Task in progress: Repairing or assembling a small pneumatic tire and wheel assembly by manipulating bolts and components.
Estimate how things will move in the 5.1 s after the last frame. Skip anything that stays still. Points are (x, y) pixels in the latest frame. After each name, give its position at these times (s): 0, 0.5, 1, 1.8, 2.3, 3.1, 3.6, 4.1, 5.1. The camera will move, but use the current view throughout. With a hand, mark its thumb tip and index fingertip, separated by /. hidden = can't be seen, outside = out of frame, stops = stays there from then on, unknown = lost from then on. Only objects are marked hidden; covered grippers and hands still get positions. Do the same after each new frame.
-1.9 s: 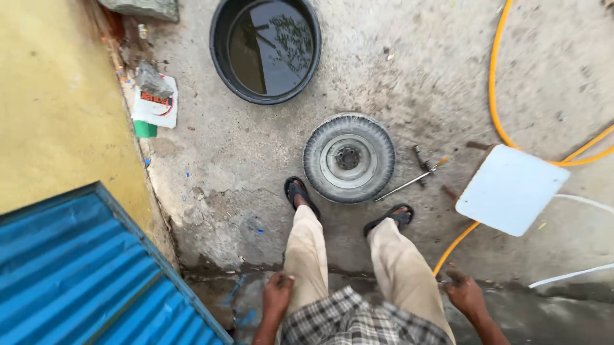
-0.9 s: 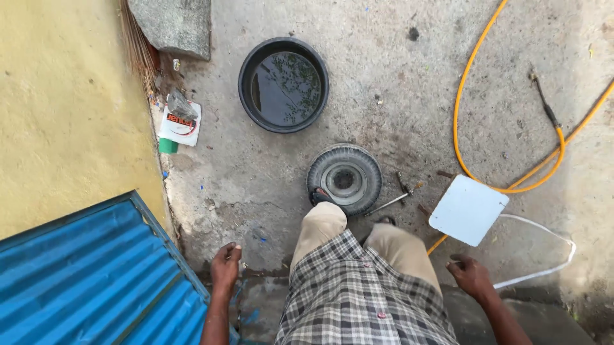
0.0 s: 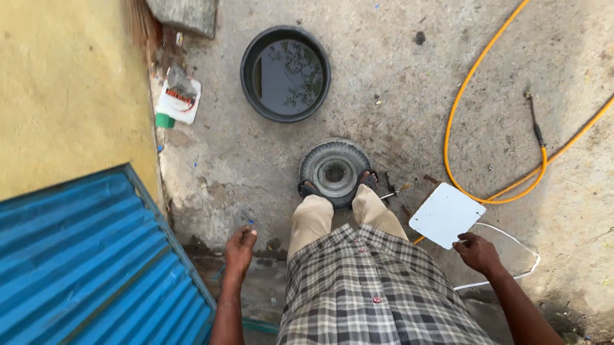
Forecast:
left hand: (254, 233)/(251, 228) (233, 241)/(229, 238) (238, 252)/(234, 249) (241, 242)/(237, 239) (250, 242)/(247, 238) (250, 225)/(250, 223) (255, 227)/(253, 224) (257, 221)/(256, 219) (261, 223)/(263, 226)
right hand: (455, 245)/(460, 238) (440, 238)/(446, 232) (437, 223)/(443, 215) (418, 238)/(432, 226) (406, 240)/(418, 231) (407, 225)/(415, 216) (416, 215)/(419, 201) (414, 223)/(419, 218) (409, 220)/(414, 214)

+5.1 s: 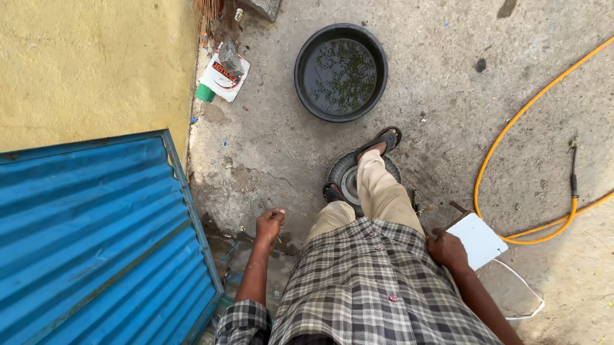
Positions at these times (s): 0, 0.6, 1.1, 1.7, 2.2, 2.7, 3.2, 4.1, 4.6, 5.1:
left hand: (283, 211)/(283, 215) (276, 212)/(277, 213) (277, 216)/(275, 213) (280, 242)/(279, 245) (291, 224)/(288, 221) (293, 215)/(288, 212) (295, 190)/(291, 188) (299, 201)/(296, 201) (300, 202)/(296, 199) (292, 210)/(286, 207)
right hand: (428, 237)/(433, 232) (431, 228)/(438, 222) (425, 229)/(430, 222) (451, 261)/(458, 257) (451, 261)/(456, 256) (467, 272)/(474, 268) (438, 270)/(443, 264) (448, 267)/(452, 261) stops

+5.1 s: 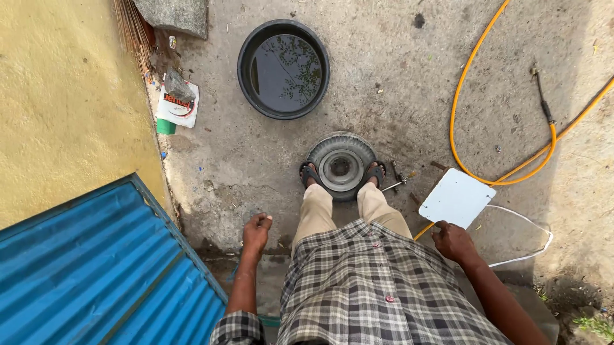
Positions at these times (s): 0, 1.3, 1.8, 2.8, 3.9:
left hand: (270, 218)/(266, 214) (279, 214)/(274, 211) (281, 212)/(281, 215) (309, 290)/(301, 281) (283, 309)/(291, 322)
right hand: (433, 233)/(437, 225) (437, 226)/(440, 217) (429, 205)/(433, 196) (413, 261)/(419, 250) (383, 330)/(380, 328)

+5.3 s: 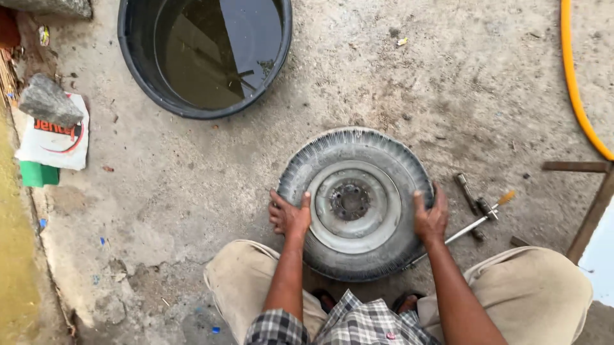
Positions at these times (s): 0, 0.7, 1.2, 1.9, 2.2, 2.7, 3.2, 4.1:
small tire on metal rim: (354, 203) (355, 206) (384, 176) (375, 188) (369, 184) (365, 183) (368, 181) (367, 188)
left hand: (309, 194)/(269, 191) (302, 186)/(268, 184) (225, 162)/(260, 136) (356, 193)/(341, 179) (392, 186)/(380, 176) (392, 193)/(369, 180) (370, 205)/(363, 191) (385, 210)/(374, 197)
right hand: (417, 193)/(440, 186) (422, 212)/(424, 195) (403, 242)/(432, 202) (437, 212)/(462, 197) (416, 220)/(431, 217) (370, 235)/(361, 238) (417, 196)/(449, 192) (423, 208)/(454, 193)

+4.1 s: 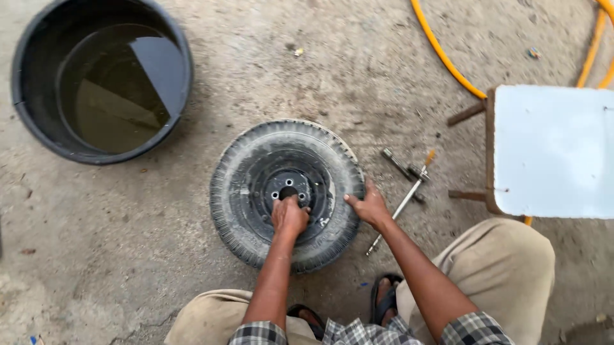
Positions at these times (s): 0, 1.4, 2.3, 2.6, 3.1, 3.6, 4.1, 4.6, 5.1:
dark metal socket: (419, 197) (414, 200) (345, 185) (309, 181) (308, 185) (315, 186) (312, 185) (310, 184) (307, 171)
right hand: (344, 197)/(368, 176) (415, 208)/(417, 202) (346, 194)/(343, 182) (318, 182)/(313, 175) (315, 188)/(309, 177) (319, 182)/(319, 181) (321, 183)/(319, 179) (315, 187)/(318, 179) (406, 160)/(412, 150)

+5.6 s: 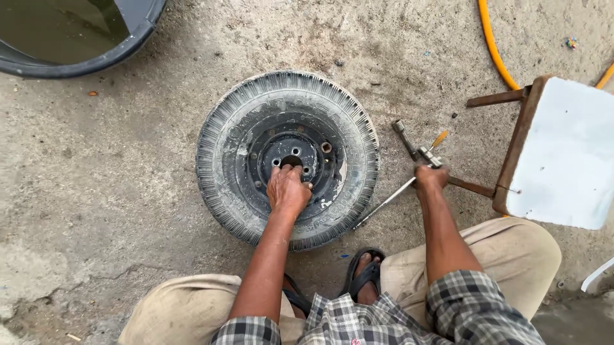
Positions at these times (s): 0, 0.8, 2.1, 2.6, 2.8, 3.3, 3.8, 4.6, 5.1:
sliding T-handle wrench: (398, 192) (387, 235) (349, 224) (388, 203) (355, 181) (451, 113) (399, 120) (267, 171) (264, 174)
shiny steel socket: (424, 153) (345, 173) (316, 174) (304, 172) (326, 180) hidden hidden (408, 135) (408, 135)
metal socket extension bar: (405, 139) (405, 139) (405, 139) (405, 139) (405, 139) (405, 139) (391, 122) (335, 133) (332, 138)
left hand: (309, 186)/(300, 170) (358, 186)/(347, 151) (329, 179)/(314, 179) (306, 178)/(309, 165) (320, 188)/(319, 151) (323, 218)/(301, 173) (321, 224)/(301, 174) (322, 215)/(302, 170) (308, 207)/(304, 172)
right hand: (420, 170)/(434, 162) (369, 142)/(350, 151) (326, 157)/(331, 174) (332, 169)/(334, 136) (324, 194)/(318, 167) (419, 124)/(427, 122) (392, 134)/(397, 121) (340, 139)/(345, 125) (345, 143)/(341, 136)

